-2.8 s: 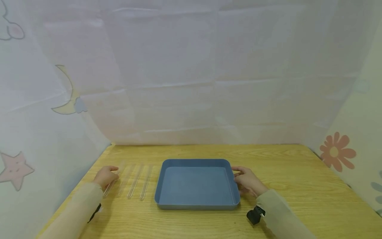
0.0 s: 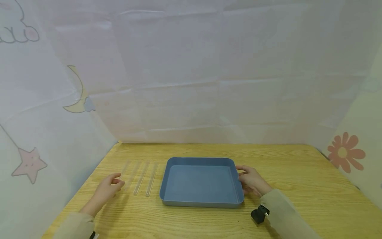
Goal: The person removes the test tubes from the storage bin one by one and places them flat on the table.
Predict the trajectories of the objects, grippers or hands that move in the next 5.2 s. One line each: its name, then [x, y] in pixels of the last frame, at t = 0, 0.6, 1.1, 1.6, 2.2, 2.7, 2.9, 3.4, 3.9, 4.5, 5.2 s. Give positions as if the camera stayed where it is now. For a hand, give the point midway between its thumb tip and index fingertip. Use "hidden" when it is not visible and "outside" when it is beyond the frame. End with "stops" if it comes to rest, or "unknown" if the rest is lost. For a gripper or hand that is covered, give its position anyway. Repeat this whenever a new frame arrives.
left hand: [125, 178] [132, 182] [140, 183] [146, 184] [154, 183] [160, 181] [162, 181] [169, 180] [177, 180] [185, 180] [191, 178]

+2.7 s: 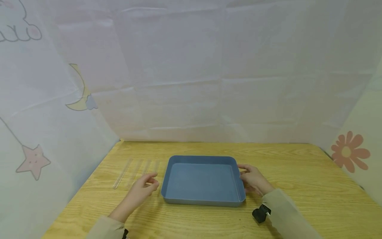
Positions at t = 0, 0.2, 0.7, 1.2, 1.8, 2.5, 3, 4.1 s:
left hand: [161, 180] [164, 179] [170, 179] [178, 179] [186, 178] [192, 176] [196, 179] [209, 180]

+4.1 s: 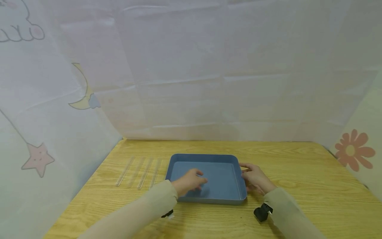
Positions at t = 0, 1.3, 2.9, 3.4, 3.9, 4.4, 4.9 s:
clear test tube: [238, 181] [238, 181] [238, 182] [233, 181] [228, 179] [221, 175] [217, 175]
left hand: [210, 179] [226, 178] [244, 177] unknown

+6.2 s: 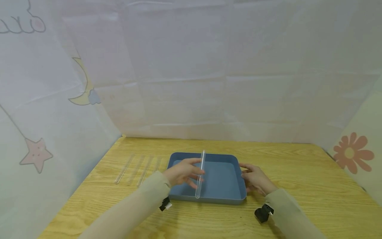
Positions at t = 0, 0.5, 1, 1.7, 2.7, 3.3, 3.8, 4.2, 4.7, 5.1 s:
clear test tube: [201, 175] [195, 174] [189, 175] [180, 175] [163, 178] [157, 179] [148, 178] [141, 180] [131, 180] [122, 178]
left hand: [207, 166] [202, 165] [195, 166] [186, 166] [170, 170] [164, 171] [156, 171] [148, 172] [139, 172] [130, 170]

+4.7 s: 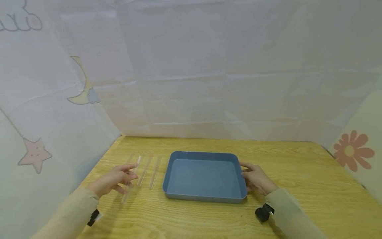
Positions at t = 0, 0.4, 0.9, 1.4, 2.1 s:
clear test tube: [131, 180] [122, 177] [117, 176] [113, 175] [112, 171]
left hand: [139, 172] [130, 170] [125, 168] [121, 166] [119, 164]

